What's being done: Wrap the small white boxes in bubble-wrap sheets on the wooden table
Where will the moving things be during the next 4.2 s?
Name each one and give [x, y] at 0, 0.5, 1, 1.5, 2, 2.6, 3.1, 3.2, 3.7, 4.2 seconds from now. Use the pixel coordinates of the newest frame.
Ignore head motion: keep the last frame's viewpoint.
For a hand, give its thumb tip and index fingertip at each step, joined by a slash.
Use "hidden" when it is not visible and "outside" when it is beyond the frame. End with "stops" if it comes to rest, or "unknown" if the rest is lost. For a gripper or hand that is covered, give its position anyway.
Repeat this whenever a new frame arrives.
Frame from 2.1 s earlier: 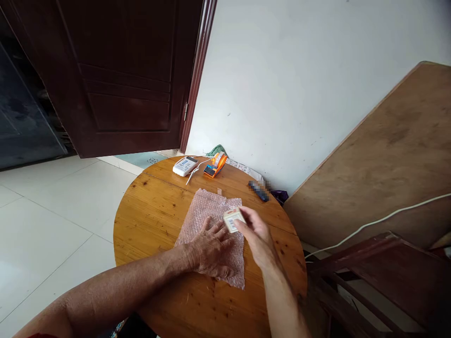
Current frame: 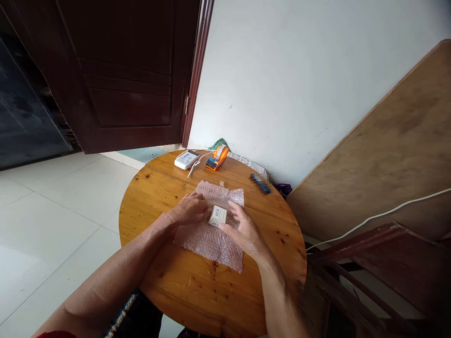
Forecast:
pink bubble-wrap sheet: [213, 224] [213, 218] [219, 204] [220, 205] [221, 210] [223, 211] [220, 205] [221, 205] [219, 204] [228, 204]
left hand: [202, 212]/[203, 214] [206, 211]/[209, 210] [214, 218]/[212, 213] [211, 210]/[211, 210] [210, 212]/[213, 211] [213, 212]/[215, 209] [213, 211]/[214, 208] [208, 206]/[210, 203] [193, 207]/[186, 200] [209, 211]/[207, 211]
right hand: [223, 223]/[225, 203] [225, 250]/[216, 256] [229, 213]/[224, 216] [228, 212]/[229, 216] [226, 216]/[229, 221] [228, 215]/[229, 218] [222, 220]/[218, 219] [220, 221]/[216, 218] [215, 222]/[211, 216] [212, 222]/[212, 217]

